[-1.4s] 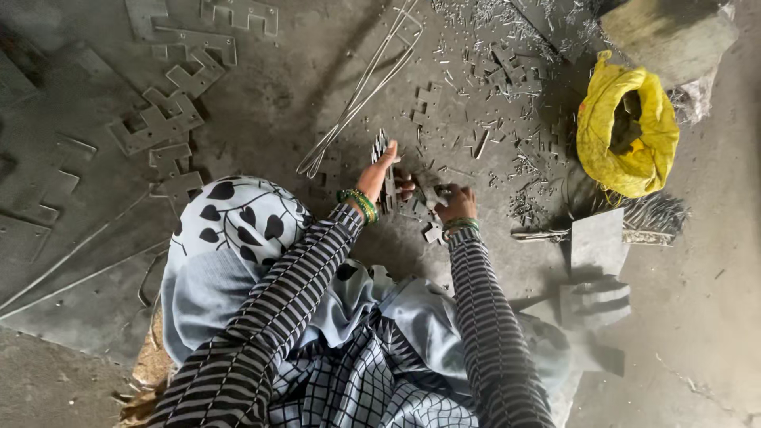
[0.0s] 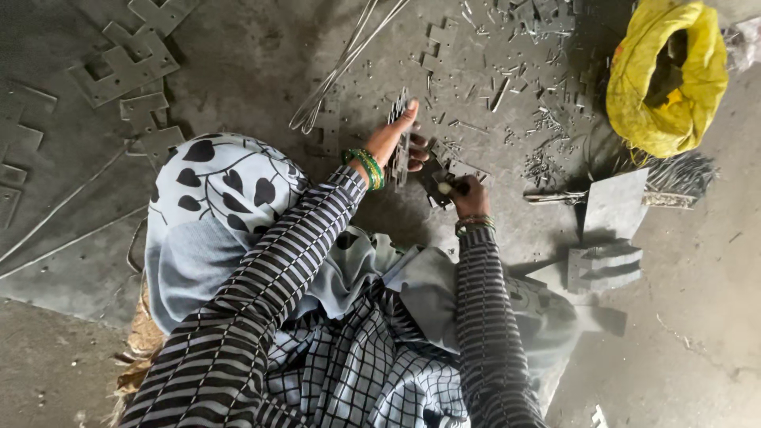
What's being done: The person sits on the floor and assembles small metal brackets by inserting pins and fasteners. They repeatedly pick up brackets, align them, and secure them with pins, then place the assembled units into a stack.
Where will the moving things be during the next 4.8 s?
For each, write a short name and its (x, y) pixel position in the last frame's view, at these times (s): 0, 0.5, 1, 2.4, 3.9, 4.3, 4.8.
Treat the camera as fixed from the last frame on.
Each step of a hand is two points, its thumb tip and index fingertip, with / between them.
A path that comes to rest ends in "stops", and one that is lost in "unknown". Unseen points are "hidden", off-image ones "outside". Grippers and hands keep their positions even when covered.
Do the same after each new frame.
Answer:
stack of notched metal plates: (400, 140) (412, 167) (396, 143) (411, 130) (378, 99) (374, 94) (386, 77)
notched metal hinge plate: (435, 181) (422, 165) hidden hidden hidden hidden hidden
notched metal hinge plate: hidden hidden (454, 180) (475, 160) hidden hidden hidden
notched metal hinge plate: (438, 45) (438, 45) (438, 45) (438, 45) (437, 49) (434, 55) (389, 119)
left hand: (412, 108)/(422, 133) (428, 133)/(434, 135) (412, 114)/(414, 128) (426, 107)/(428, 122) (378, 66)/(385, 77) (373, 61)/(388, 80) (377, 58)/(405, 73)
right hand: (452, 186)/(461, 177) (449, 180)/(471, 161) (490, 186)/(492, 177) (476, 166)/(485, 160) (440, 59)/(459, 52) (427, 63)/(447, 46) (475, 55)/(491, 29)

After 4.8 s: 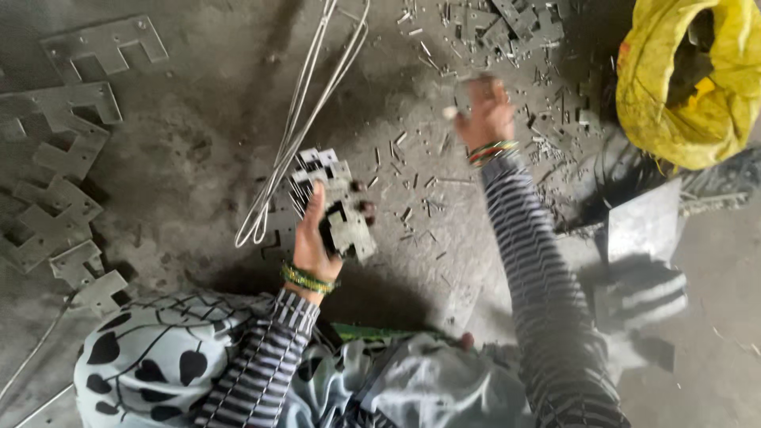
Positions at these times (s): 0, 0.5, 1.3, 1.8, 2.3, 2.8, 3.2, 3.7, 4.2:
stack of notched metal plates: (329, 202) (329, 199) (333, 203) (339, 206) (345, 233) (332, 208) (339, 206) (342, 203) (361, 215)
small pile of notched metal plates: (517, 24) (496, 24) (419, 194) stops
notched metal hinge plate: (589, 105) (589, 99) (590, 89) (509, 142) hidden hidden hidden hidden hidden
notched metal hinge plate: hidden hidden hidden hidden hidden hidden hidden (475, 194) (374, 194)
left hand: (310, 190)/(355, 186) (319, 177)/(347, 179) (327, 188)/(342, 184) (332, 184)/(356, 188) (340, 206)/(374, 211) (344, 191)/(361, 196) (352, 184)/(369, 185) (353, 189)/(365, 179) (362, 202)/(385, 195)
right hand: (456, 111)/(471, 80) (495, 69)/(513, 1) (560, 125)/(583, 108) (535, 140)/(533, 136) (468, 187)/(478, 163) (524, 164)/(522, 166) (540, 171)/(546, 156) (487, 213)/(494, 203) (454, 208)/(465, 189)

